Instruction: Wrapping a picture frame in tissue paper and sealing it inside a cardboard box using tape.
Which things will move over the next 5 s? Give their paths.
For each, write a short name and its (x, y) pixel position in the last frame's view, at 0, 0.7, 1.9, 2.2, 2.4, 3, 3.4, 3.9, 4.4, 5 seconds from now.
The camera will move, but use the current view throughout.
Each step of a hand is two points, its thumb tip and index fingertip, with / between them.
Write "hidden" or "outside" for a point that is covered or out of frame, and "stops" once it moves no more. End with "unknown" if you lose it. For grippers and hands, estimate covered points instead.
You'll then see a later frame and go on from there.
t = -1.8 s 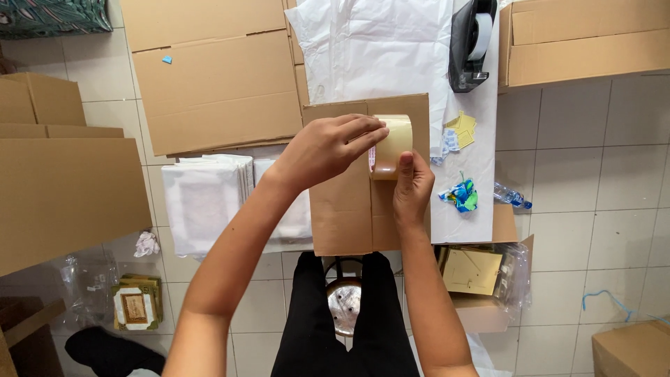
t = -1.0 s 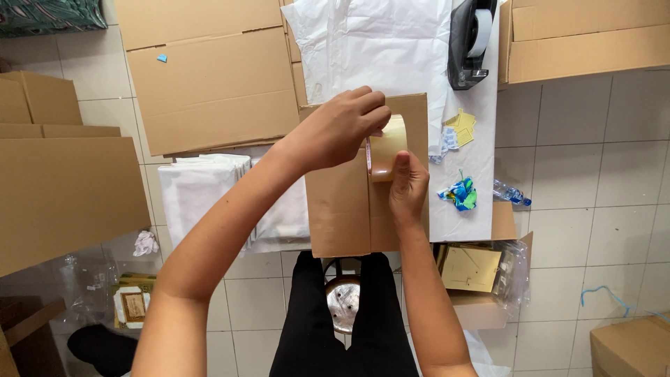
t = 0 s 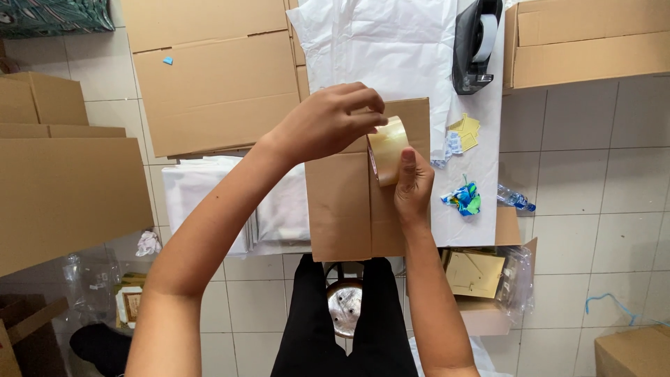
roll of clear packing tape: (388, 151) (385, 150) (350, 155) (347, 161) (350, 161) (374, 157) (391, 174) (402, 166) (377, 115) (349, 89)
left hand: (376, 127)/(377, 125) (366, 97)/(361, 99) (326, 157)/(321, 144) (321, 155)/(320, 142) (323, 166)/(318, 142) (377, 276)/(367, 208) (379, 254)/(377, 209) (379, 254)/(374, 207) (379, 251)/(372, 204) (356, 223)/(364, 200)
right hand: (410, 154)/(390, 172) (404, 150)/(401, 177) (341, 176)/(341, 166) (364, 171)/(394, 149) (367, 167)/(383, 149) (396, 156)/(405, 141) (421, 173)/(430, 159) (429, 174)/(443, 162) (379, 119)/(391, 104) (354, 73)/(356, 54)

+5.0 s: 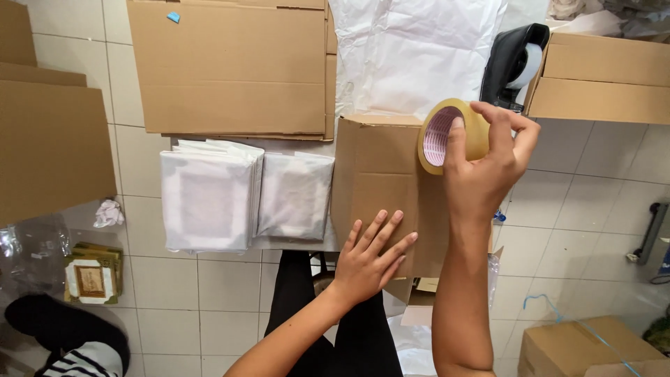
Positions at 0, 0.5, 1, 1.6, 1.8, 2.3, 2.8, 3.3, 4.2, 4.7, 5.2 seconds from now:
roll of clear packing tape: (453, 137) (442, 138) (442, 146) (444, 148) (443, 147) (443, 145) (444, 145) (445, 144) (441, 200) (446, 207) (440, 238)
left hand: (405, 257)/(419, 236) (404, 253)/(418, 232) (395, 152)/(394, 140) (434, 92)/(431, 101) (430, 84)/(423, 101) (420, 112)/(408, 119) (423, 119)/(392, 83) (407, 143)/(432, 123) (408, 140)/(431, 122) (405, 135)/(440, 131) (404, 135)/(440, 133)
right hand: (462, 121)/(474, 104) (449, 124)/(459, 105) (441, 138)/(452, 122) (440, 142)/(452, 125) (439, 141)/(448, 125) (437, 136)/(444, 120) (439, 138)/(444, 120) (437, 133)/(448, 116) (435, 211)/(440, 167) (432, 220)/(469, 194) (428, 251)/(449, 207)

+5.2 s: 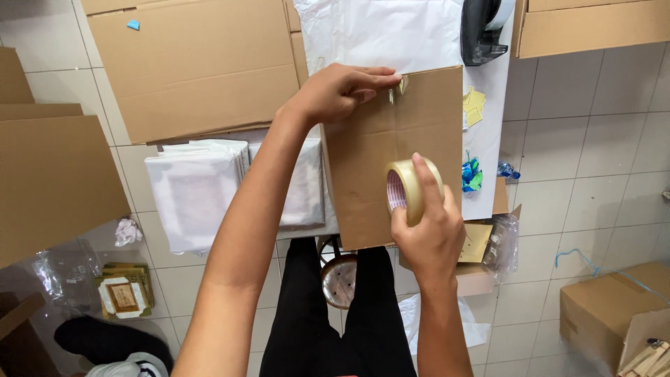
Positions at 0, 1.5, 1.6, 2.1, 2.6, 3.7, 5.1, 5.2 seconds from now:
roll of clear packing tape: (414, 191) (417, 206) (416, 219) (416, 254) (412, 268) (406, 270) (411, 274) (411, 275)
left hand: (363, 92)/(399, 82) (383, 137)/(417, 107) (385, 138)/(418, 108) (382, 141)/(419, 111) (381, 141)/(419, 111) (380, 141)/(419, 111) (424, 185)/(439, 147) (422, 183)/(439, 147)
right hand: (405, 207)/(417, 157) (407, 230)/(430, 182) (406, 241)/(427, 195) (408, 274)/(415, 218) (405, 279)/(408, 219) (402, 286)/(404, 225) stops

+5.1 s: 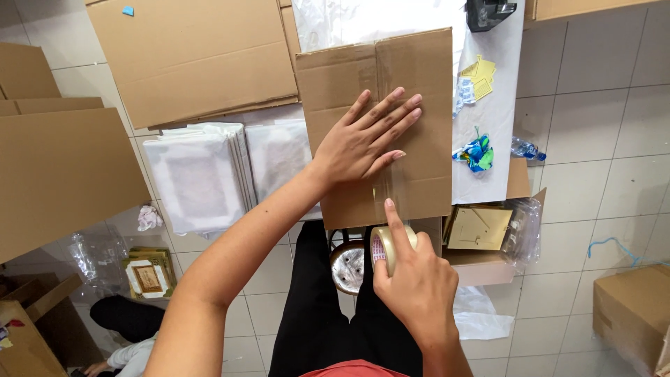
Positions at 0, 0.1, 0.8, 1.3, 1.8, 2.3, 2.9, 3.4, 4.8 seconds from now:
left hand: (405, 153)/(420, 111) (403, 151)/(420, 111) (398, 142)/(413, 103) (385, 127)/(402, 94) (388, 128)/(402, 94) (399, 141)/(402, 93) (397, 140)/(402, 93) (398, 140)/(403, 94) (406, 225)/(417, 150)
right hand: (385, 259)/(390, 202) (385, 260)/(390, 202) (383, 262)/(387, 204) (384, 258)/(389, 203) (383, 248)/(387, 198) (382, 260)/(404, 230) (385, 271)/(395, 227) (383, 261)/(393, 223) (377, 251)/(404, 233)

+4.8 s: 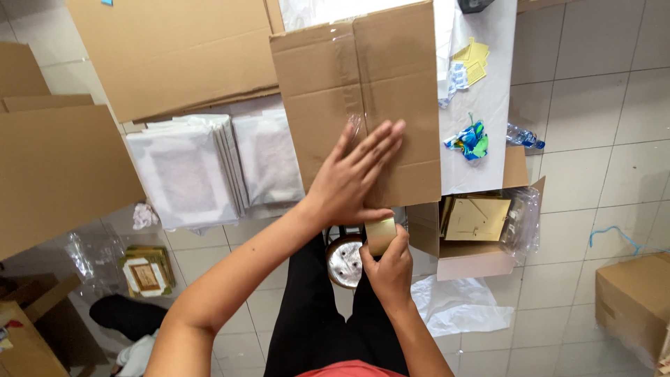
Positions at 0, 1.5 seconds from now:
roll of clear packing tape: (380, 235) (377, 219)
right hand: (367, 245)/(394, 225) (361, 230)/(390, 202)

